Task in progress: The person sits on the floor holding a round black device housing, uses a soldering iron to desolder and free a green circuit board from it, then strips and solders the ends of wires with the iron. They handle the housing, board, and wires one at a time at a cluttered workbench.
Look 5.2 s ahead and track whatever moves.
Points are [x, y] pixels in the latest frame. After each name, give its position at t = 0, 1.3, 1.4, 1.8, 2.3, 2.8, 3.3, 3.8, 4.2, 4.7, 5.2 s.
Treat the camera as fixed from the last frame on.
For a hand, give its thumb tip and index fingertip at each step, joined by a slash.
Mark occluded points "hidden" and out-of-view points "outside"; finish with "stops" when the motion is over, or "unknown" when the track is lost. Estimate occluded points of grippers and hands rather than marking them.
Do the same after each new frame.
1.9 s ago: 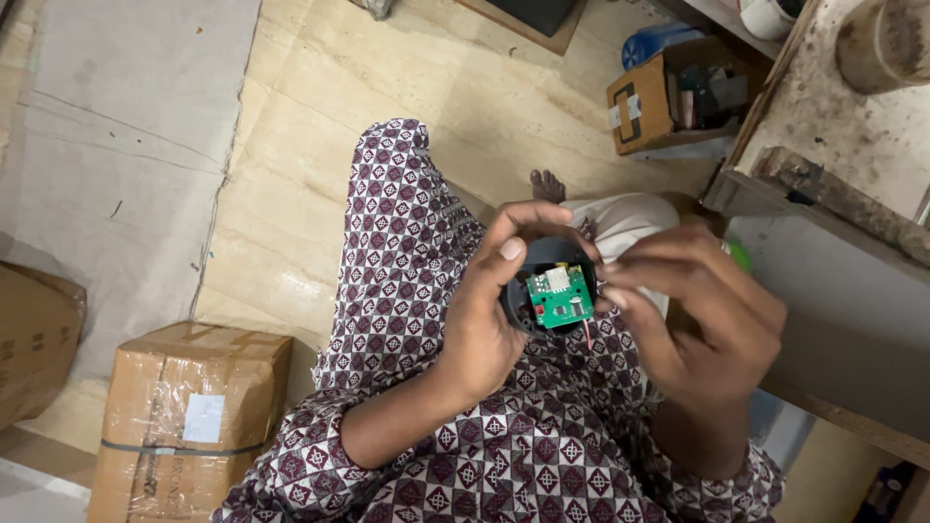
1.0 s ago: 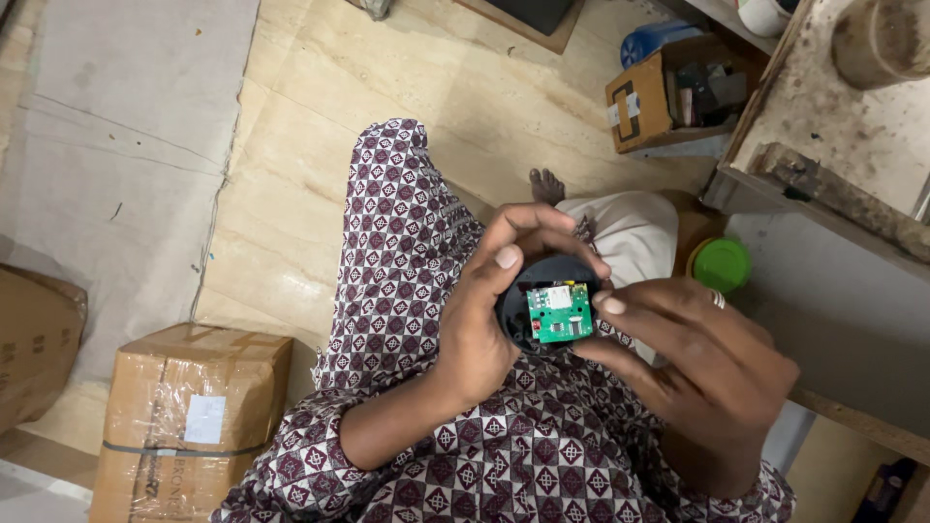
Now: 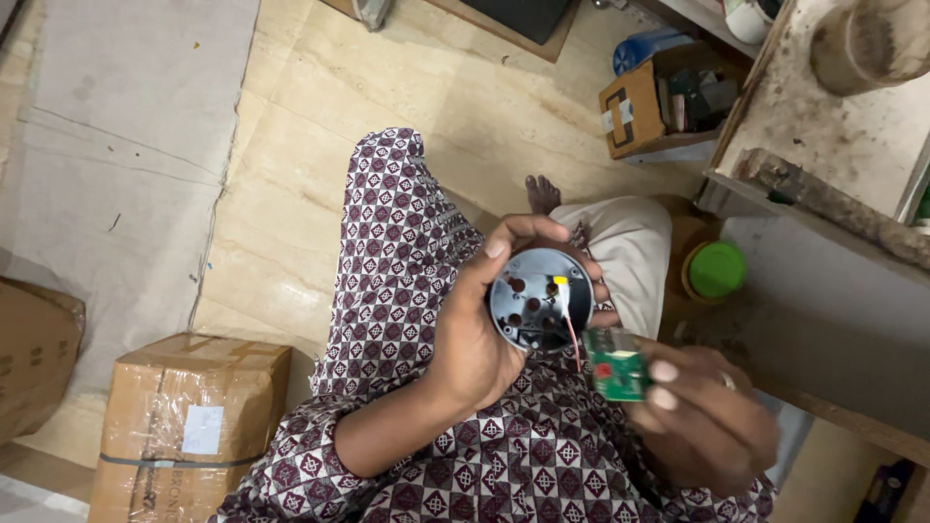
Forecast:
round black plastic housing: [541, 298] [584, 305] [586, 311] [572, 316] [564, 317] [553, 328] [544, 315] [711, 231] [807, 117] [827, 111] [827, 111]
green circuit board: [616, 366] [882, 153] stops
red and white wires with yellow cap: [568, 320] [610, 319] [610, 327] [588, 333] [570, 333] [570, 341] [641, 272] [815, 337] [772, 349] [756, 306] [614, 283]
left hand: [495, 238]/[559, 237] [554, 248]/[588, 263] [561, 257]/[587, 269] [548, 278]/[575, 275] [541, 283]/[561, 277] [548, 286]/[571, 240] [538, 277]/[572, 257] [738, 203]/[753, 200] [824, 74]/[843, 46] [768, 187]/[781, 157] [598, 289]/[610, 273]
right hand: [639, 386]/[668, 381] [669, 299]/[697, 272] [617, 313]/[640, 270] [594, 307]/[614, 268] [578, 297]/[595, 270] [596, 296]/[577, 280] [689, 270]/[677, 248] [867, 343]/[857, 328] [795, 341]/[815, 326] [759, 315]/[781, 305] [632, 291]/[638, 275]

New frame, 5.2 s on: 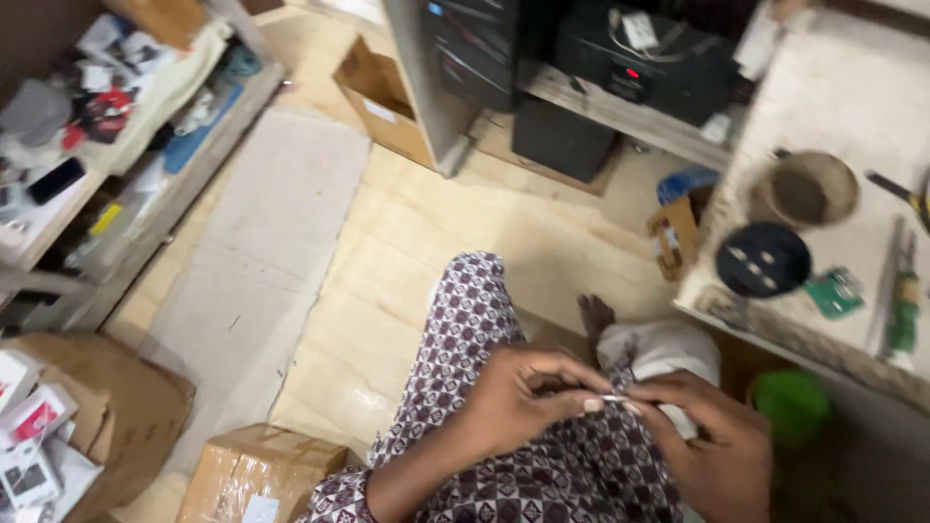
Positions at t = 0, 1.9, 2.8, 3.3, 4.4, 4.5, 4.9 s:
red and white wires with yellow cap: [613, 398] [582, 393] [719, 360] [705, 337] [667, 341] stops
blue and yellow soldering iron: hidden hidden outside outside [797, 484] [791, 475] [765, 452]
left hand: [596, 402]/[607, 388] [570, 403]/[572, 395] [701, 370]/[700, 363] [695, 351]/[697, 342] [679, 338]/[678, 333] stops
right hand: [633, 407]/[636, 392] outside outside outside [779, 481]/[818, 484] [771, 470]/[809, 466] [746, 451]/[780, 448]

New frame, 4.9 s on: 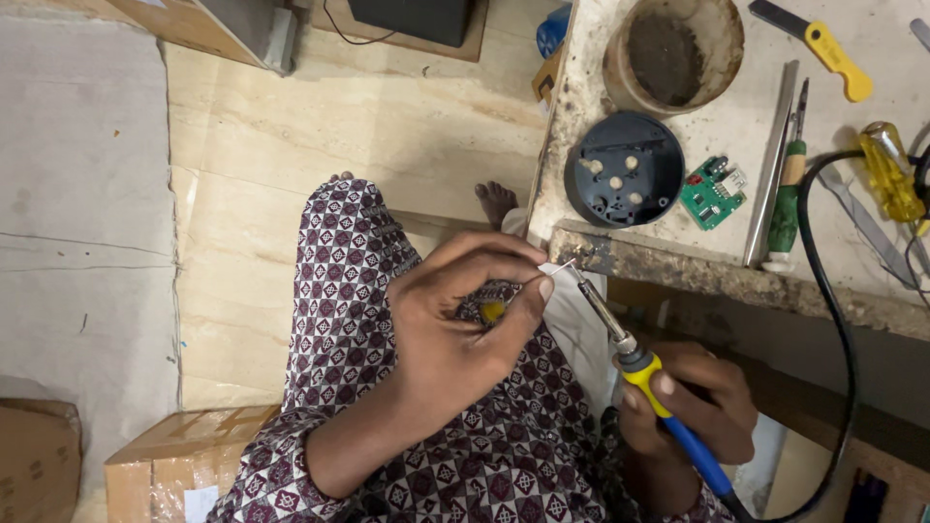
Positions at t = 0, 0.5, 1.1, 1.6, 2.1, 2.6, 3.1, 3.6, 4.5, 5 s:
red and white wires with yellow cap: [529, 288] [530, 285] [531, 285] [532, 284] [538, 279] [542, 279] [510, 289] [500, 300] [424, 325] [365, 341]
blue and yellow soldering iron: [647, 378] [639, 376] [636, 376] [637, 375] [633, 367] [629, 362] [632, 361] [708, 400] outside hidden
left hand: [536, 283]/[537, 276] [534, 285]/[538, 277] [536, 285]/[537, 278] [534, 284]/[536, 278] [537, 283]/[534, 282] [535, 290]/[533, 285] [495, 305]/[493, 300] [487, 320]/[481, 316] [413, 342]/[412, 328] [360, 354]/[357, 343]
right hand: [628, 379]/[660, 372] [619, 376]/[647, 372] [615, 379]/[643, 370] [626, 372]/[654, 366] [624, 374]/[651, 360] [617, 365]/[643, 355] [617, 370]/[645, 358] [688, 400]/[731, 388] unknown

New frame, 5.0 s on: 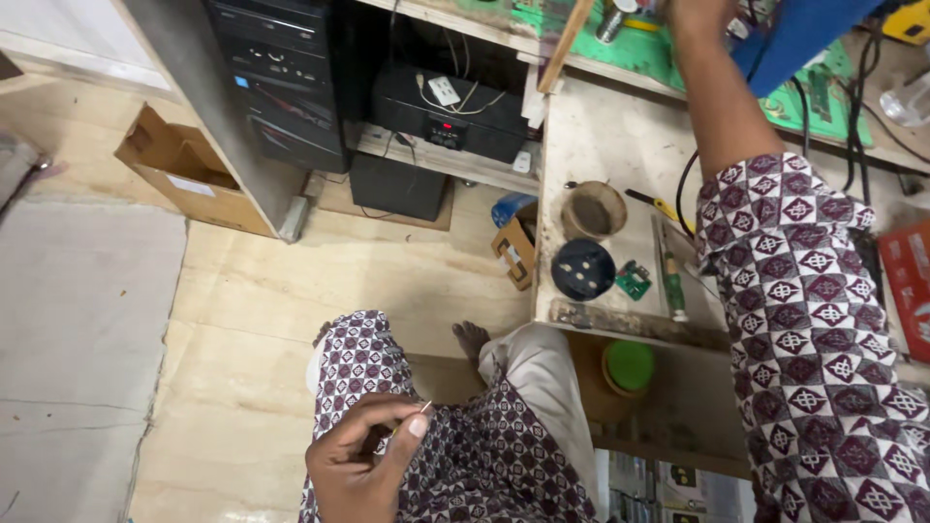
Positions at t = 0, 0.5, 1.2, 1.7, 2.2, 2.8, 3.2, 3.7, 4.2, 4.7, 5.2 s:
red and white wires with yellow cap: [423, 408] [450, 401] [499, 411] [503, 415] [502, 413] [501, 412] [500, 415] [504, 414] [509, 411] [497, 405] [474, 417]
left hand: [419, 419]/[416, 410] [447, 409]/[445, 402] [488, 427]/[486, 417] [493, 429]/[493, 425] [491, 429]/[497, 420] [490, 424]/[493, 419] [488, 426]/[493, 424] [495, 428]/[500, 421] [499, 424]/[502, 417] [491, 418]/[487, 404] [479, 409]/[476, 397]

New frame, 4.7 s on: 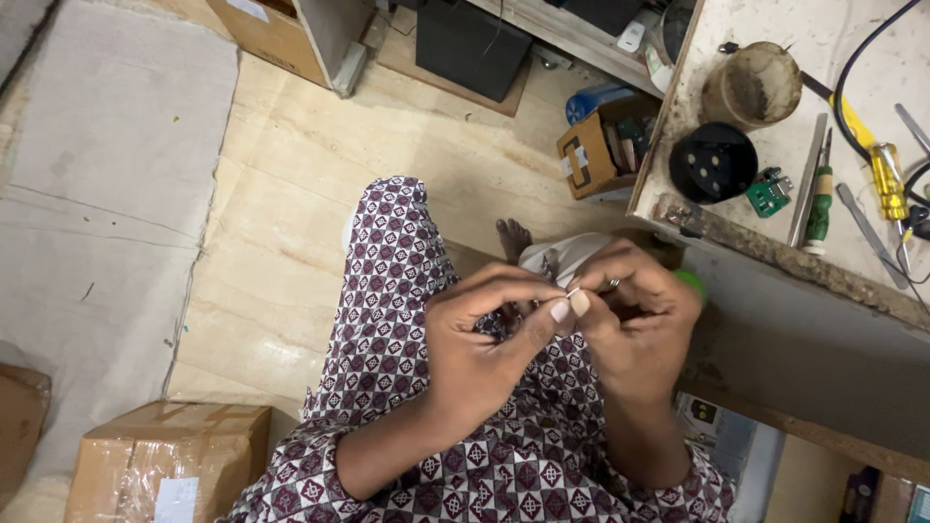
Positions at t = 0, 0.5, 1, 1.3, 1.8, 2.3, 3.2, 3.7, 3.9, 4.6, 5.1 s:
red and white wires with yellow cap: [568, 296] [536, 304] [528, 314] [528, 316] [522, 313] [525, 314] [504, 307] [513, 312] [516, 310] [506, 307] [504, 305]
left hand: [559, 308]/[557, 292] [545, 296]/[544, 282] [548, 299]/[548, 281] [547, 299]/[548, 283] [543, 300]/[541, 281] [546, 298]/[545, 283] [531, 284]/[529, 267] [542, 294]/[539, 277] [540, 295]/[542, 277] [534, 285]/[535, 271] [533, 287]/[532, 270]
right hand: [573, 289]/[583, 283] [568, 286]/[569, 282] [568, 292]/[570, 288] [572, 294]/[570, 291] [566, 287]/[568, 286] [574, 293]/[570, 286] [551, 278]/[554, 268] [563, 285]/[565, 273] [563, 280]/[565, 277] [559, 274]/[558, 266] [555, 275]/[549, 267]

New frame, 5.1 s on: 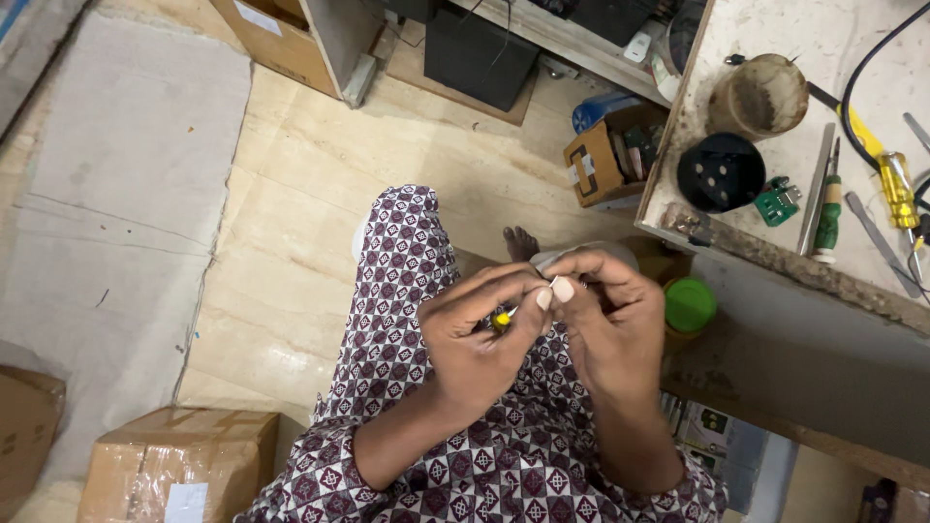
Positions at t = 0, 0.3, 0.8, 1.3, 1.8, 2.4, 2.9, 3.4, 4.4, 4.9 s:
red and white wires with yellow cap: [513, 312] [526, 316] [515, 322] [514, 323] [523, 318] [531, 322] [525, 318] [520, 322] [551, 289] [550, 296]
left hand: [542, 294]/[541, 278] [549, 299]/[548, 281] [548, 302]/[549, 287] [546, 303]/[550, 291] [546, 302]/[545, 286] [552, 307]/[550, 292] [548, 303]/[547, 284] [546, 307]/[548, 290] [534, 302]/[543, 295] [539, 310]/[540, 298]
right hand: [564, 284]/[558, 275] [567, 285]/[568, 280] [565, 292]/[564, 287] [572, 295]/[563, 287] [565, 288]/[564, 290] [579, 296]/[573, 288] [568, 290]/[565, 287] [574, 293]/[565, 282] [572, 294]/[560, 282] [597, 305]/[590, 299]

